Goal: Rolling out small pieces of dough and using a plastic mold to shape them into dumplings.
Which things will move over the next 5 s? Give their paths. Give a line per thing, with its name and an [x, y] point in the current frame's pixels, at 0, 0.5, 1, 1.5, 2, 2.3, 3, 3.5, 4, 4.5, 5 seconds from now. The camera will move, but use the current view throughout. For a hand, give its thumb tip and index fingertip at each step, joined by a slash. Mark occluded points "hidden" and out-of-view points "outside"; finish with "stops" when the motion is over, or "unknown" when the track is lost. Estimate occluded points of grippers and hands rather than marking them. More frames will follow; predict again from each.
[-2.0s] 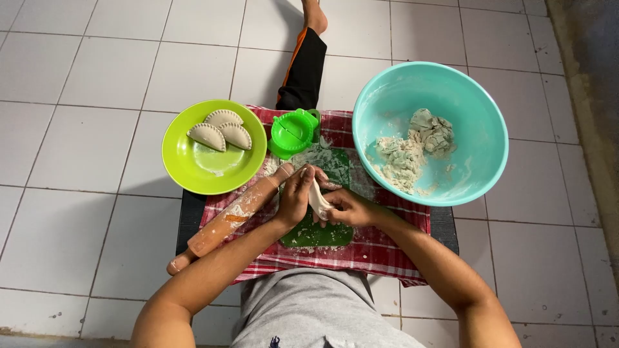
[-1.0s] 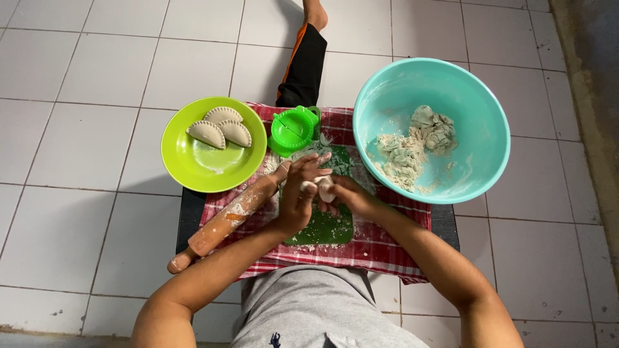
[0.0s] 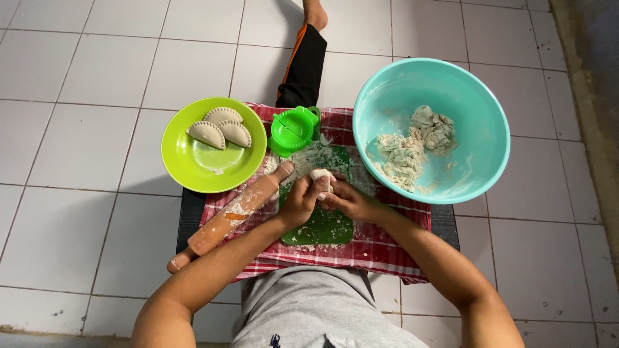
left hand: [325, 176]/[336, 185] [314, 172]/[325, 180] [309, 168]/[322, 177] [305, 164]/[319, 175] [304, 165]/[317, 173] [301, 163]/[316, 172] [303, 163]/[315, 173] [302, 163]/[314, 172] [303, 163]/[313, 174] [318, 175]/[327, 164] [333, 188]/[339, 160]
right hand: [324, 193]/[326, 203] [320, 196]/[318, 202] [321, 198]/[313, 201] [325, 200]/[308, 190] [323, 200]/[312, 203] [323, 202]/[318, 209] [325, 202]/[317, 209] [327, 205]/[315, 204] [327, 204]/[308, 194] [329, 182]/[313, 183] [341, 173]/[323, 179]

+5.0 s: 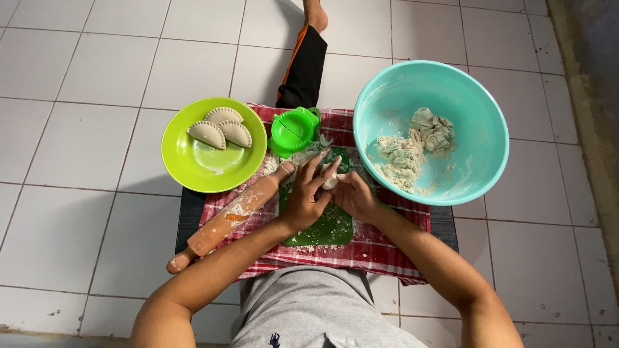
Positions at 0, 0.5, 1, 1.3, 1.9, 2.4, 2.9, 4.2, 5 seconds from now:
small piece of white dough: [330, 180] [332, 180] [330, 182] [326, 184] [325, 185] [320, 182] [318, 184] [314, 185] [313, 185]
left hand: [333, 189]/[339, 161] [328, 189]/[328, 151] [333, 186]/[341, 172] [331, 181]/[338, 174] [330, 183]/[337, 177] [316, 174]/[323, 189] [310, 172]/[321, 185] [305, 167]/[314, 179] [304, 167]/[315, 179]
right hand: [341, 174]/[323, 180] [337, 172]/[323, 181] [328, 189]/[321, 174] [334, 189]/[319, 184] [324, 197]/[320, 198] [321, 198]/[316, 202] [321, 197]/[310, 199] [322, 203]/[315, 206] [324, 207]/[317, 209]

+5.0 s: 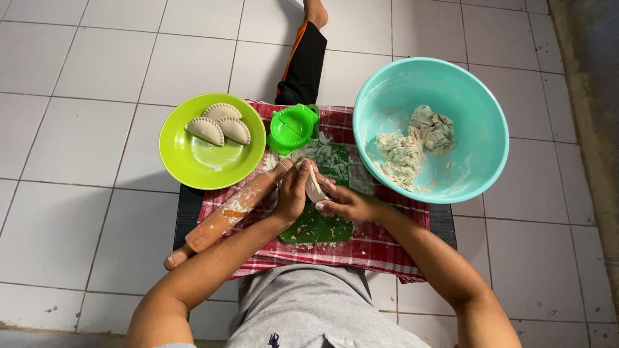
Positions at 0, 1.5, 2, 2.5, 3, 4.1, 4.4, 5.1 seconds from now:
small piece of white dough: [312, 184] [313, 187] [313, 187] [310, 186] [318, 185] [328, 181] [326, 172] [322, 184]
left hand: [303, 165]/[314, 177] [302, 165]/[314, 178] [302, 164]/[314, 177] [303, 161]/[316, 175] [322, 182]/[334, 165] [330, 192]/[332, 154] [330, 183]/[325, 152] [327, 183]/[331, 176]
right hand: [323, 206]/[316, 207] [323, 208]/[319, 210] [323, 209]/[318, 210] [321, 205]/[314, 206] [324, 184]/[311, 185] [330, 173]/[324, 183] [327, 177]/[319, 171] [322, 194]/[314, 193]

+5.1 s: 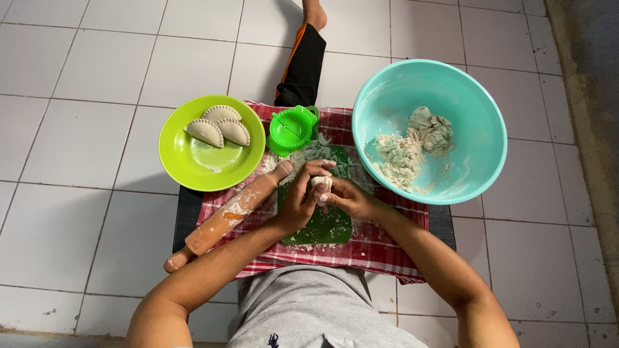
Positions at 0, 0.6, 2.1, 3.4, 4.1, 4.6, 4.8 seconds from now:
left hand: [327, 185]/[331, 177] [325, 180]/[333, 185] [321, 174]/[327, 197] [311, 171]/[317, 182] [311, 172]/[319, 179] [304, 170]/[317, 175] [307, 173]/[320, 174]
right hand: [322, 195]/[314, 195] [321, 201]/[321, 210] [321, 190]/[318, 204] [319, 205]/[307, 197] [322, 189]/[320, 203] [324, 185]/[313, 201] [320, 193]/[318, 203]

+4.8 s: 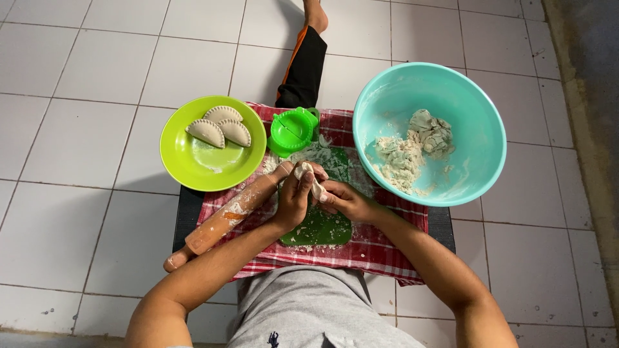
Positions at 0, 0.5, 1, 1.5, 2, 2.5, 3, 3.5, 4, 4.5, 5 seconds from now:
small piece of white dough: [313, 184] [311, 181] [311, 182] [331, 187] [335, 187] [328, 182] [328, 179] [324, 181] [321, 181] stops
left hand: [308, 173]/[320, 174] [304, 169]/[319, 173] [303, 169]/[317, 172] [337, 194]/[348, 171] [336, 199]/[348, 170] [334, 196]/[339, 155] [327, 181]/[337, 166] [324, 179]/[330, 166] [327, 182]/[332, 180] [316, 177]/[322, 181] [331, 183]/[326, 178]
right hand: [320, 194]/[319, 204] [321, 192]/[320, 200] [319, 195]/[315, 199] [338, 172]/[319, 173] [344, 169]/[325, 169] [325, 186]/[319, 173] [328, 185]/[321, 185] [336, 186]/[320, 173] [325, 192]/[322, 199] [322, 199]/[314, 200] [325, 198]/[319, 199]

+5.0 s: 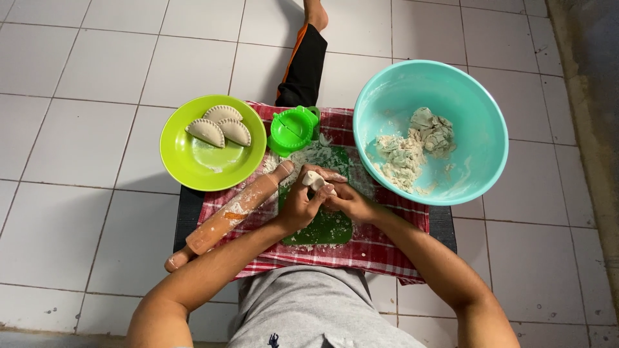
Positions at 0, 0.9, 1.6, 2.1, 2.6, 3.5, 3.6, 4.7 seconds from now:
small piece of white dough: [317, 183] [315, 182] [313, 188] [312, 189] [328, 189] [326, 186] [325, 187] [318, 185]
left hand: [331, 183]/[327, 177] [313, 172]/[319, 175] [306, 167]/[316, 176] [303, 167]/[313, 175] [336, 193]/[344, 169] [334, 191]/[339, 174] [332, 189]/[337, 176] [321, 179]/[326, 190]
right hand: [325, 198]/[320, 199] [326, 203]/[314, 196] [321, 209]/[318, 212] [322, 214]/[318, 215] [337, 178]/[313, 189] [325, 200]/[319, 190] [324, 198]/[320, 191] [321, 200]/[319, 209]

